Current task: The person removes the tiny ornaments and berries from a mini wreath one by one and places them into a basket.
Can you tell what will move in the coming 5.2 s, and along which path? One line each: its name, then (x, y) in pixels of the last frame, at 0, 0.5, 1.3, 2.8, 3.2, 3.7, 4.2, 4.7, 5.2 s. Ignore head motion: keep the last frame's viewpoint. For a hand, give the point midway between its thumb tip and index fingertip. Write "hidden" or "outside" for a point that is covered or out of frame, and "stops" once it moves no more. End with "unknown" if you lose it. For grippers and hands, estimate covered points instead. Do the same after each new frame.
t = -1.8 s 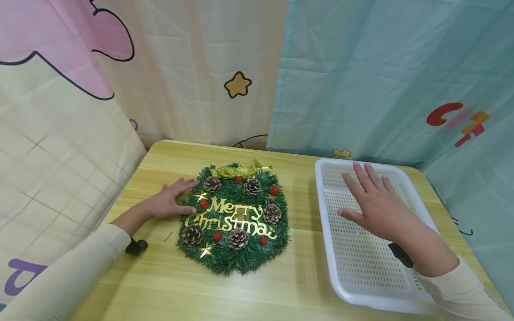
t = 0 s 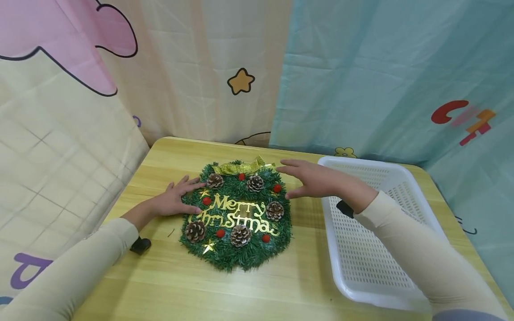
white-tipped brown pine cone: (255, 184) (255, 184) (255, 184) (254, 184) (254, 184) (254, 183) (255, 181) (259, 179) (269, 175)
right hand: (279, 184) (268, 176) (252, 178) (249, 183) (249, 183) (250, 183) (250, 180) (253, 179) (264, 175)

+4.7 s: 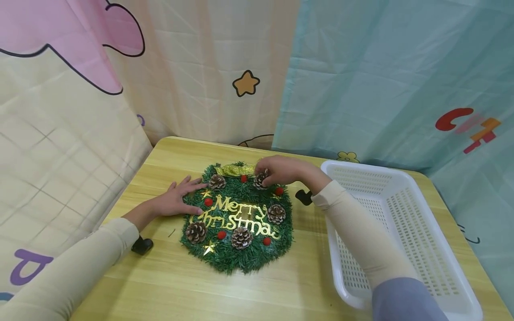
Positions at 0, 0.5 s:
white-tipped brown pine cone: (262, 181) (273, 177)
right hand: (256, 181) (267, 177)

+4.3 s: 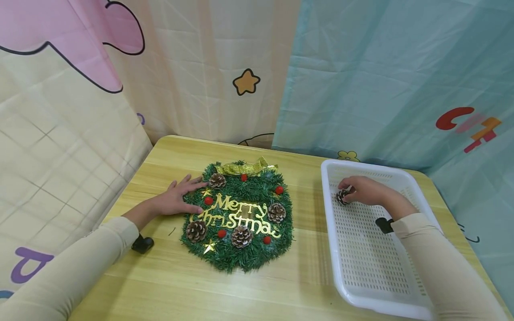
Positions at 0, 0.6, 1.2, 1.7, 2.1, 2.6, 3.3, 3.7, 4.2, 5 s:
right hand: (339, 196) (340, 196) (339, 193) (334, 193) (328, 194) (316, 197) (289, 204) (274, 210) (264, 209) (264, 210)

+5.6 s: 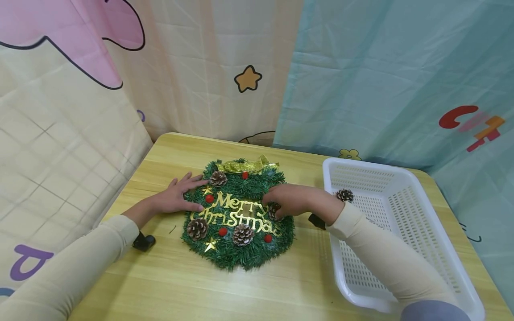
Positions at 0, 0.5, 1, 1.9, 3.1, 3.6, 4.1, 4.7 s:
white-tipped brown pine cone: (275, 211) (276, 211) (275, 207) (301, 186) (349, 182) (360, 185) (366, 191) (364, 198)
right hand: (268, 214) (269, 214) (270, 210) (292, 191) (343, 183) (354, 186) (359, 192) (357, 197)

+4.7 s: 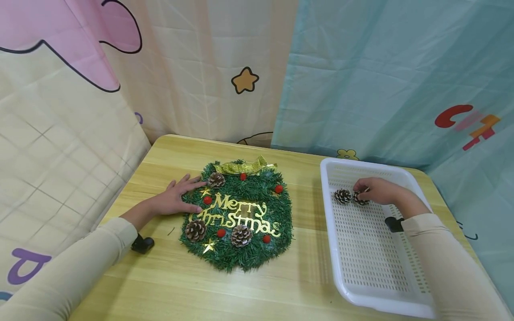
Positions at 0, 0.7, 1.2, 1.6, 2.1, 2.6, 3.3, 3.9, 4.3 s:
right hand: (355, 196) (355, 193) (350, 187) (344, 183) (328, 187) (311, 195) (287, 209) (266, 222) (256, 227)

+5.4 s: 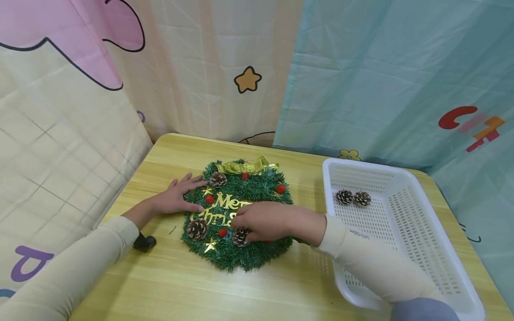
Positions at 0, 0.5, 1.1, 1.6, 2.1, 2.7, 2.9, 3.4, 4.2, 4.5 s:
white-tipped brown pine cone: (242, 236) (241, 237) (241, 237) (246, 226) (259, 210) (274, 198) (286, 196) (310, 196) (344, 193) (347, 199)
right hand: (238, 238) (237, 239) (238, 239) (243, 229) (254, 214) (270, 203) (281, 200) (308, 200) (342, 195) (345, 202)

